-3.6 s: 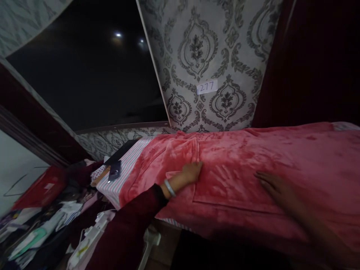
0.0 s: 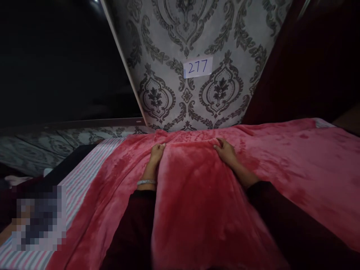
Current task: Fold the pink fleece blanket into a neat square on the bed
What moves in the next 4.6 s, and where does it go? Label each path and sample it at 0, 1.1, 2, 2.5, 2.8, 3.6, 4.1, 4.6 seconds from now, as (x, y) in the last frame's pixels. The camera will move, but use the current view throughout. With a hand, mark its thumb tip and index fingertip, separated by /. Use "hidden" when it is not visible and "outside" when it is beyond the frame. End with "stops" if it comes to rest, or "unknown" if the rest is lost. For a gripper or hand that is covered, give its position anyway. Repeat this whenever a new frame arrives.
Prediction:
pink fleece blanket: (247, 176) (273, 190) (304, 205) (319, 207) (319, 208) (308, 202) (305, 205) (300, 202)
left hand: (167, 143)/(163, 149) (175, 143)/(169, 138) (204, 213)/(205, 184) (215, 251)/(212, 211) (214, 254)/(216, 223) (208, 249)/(217, 225) (210, 258)/(213, 229) (219, 169)/(215, 155)
right hand: (214, 145)/(214, 138) (236, 205)/(242, 176) (252, 223)/(246, 186) (256, 228)/(252, 195) (259, 229)/(250, 197) (238, 232)/(224, 203) (234, 230)/(222, 206) (223, 222)/(213, 197)

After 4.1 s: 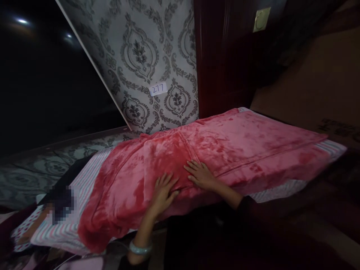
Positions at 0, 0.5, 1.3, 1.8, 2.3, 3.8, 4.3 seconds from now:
left hand: (175, 190)/(177, 178) (181, 149)/(180, 142) (184, 139)/(181, 135) (157, 143)/(154, 140) (160, 149)/(156, 146) (170, 160)/(166, 151) (166, 169)/(163, 159)
right hand: (188, 175)/(183, 167) (183, 175)/(178, 164) (184, 176)/(178, 166) (183, 166)/(177, 158) (173, 149)/(174, 143) (175, 160)/(175, 151) (186, 166)/(183, 156)

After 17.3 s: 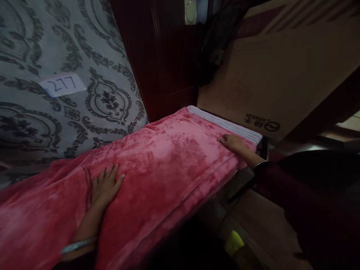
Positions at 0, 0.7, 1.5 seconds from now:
left hand: (122, 175)/(118, 165) (126, 175)/(124, 166) (158, 208)/(160, 188)
right hand: (217, 140)/(221, 141) (221, 141)/(225, 142) (212, 150)/(210, 141)

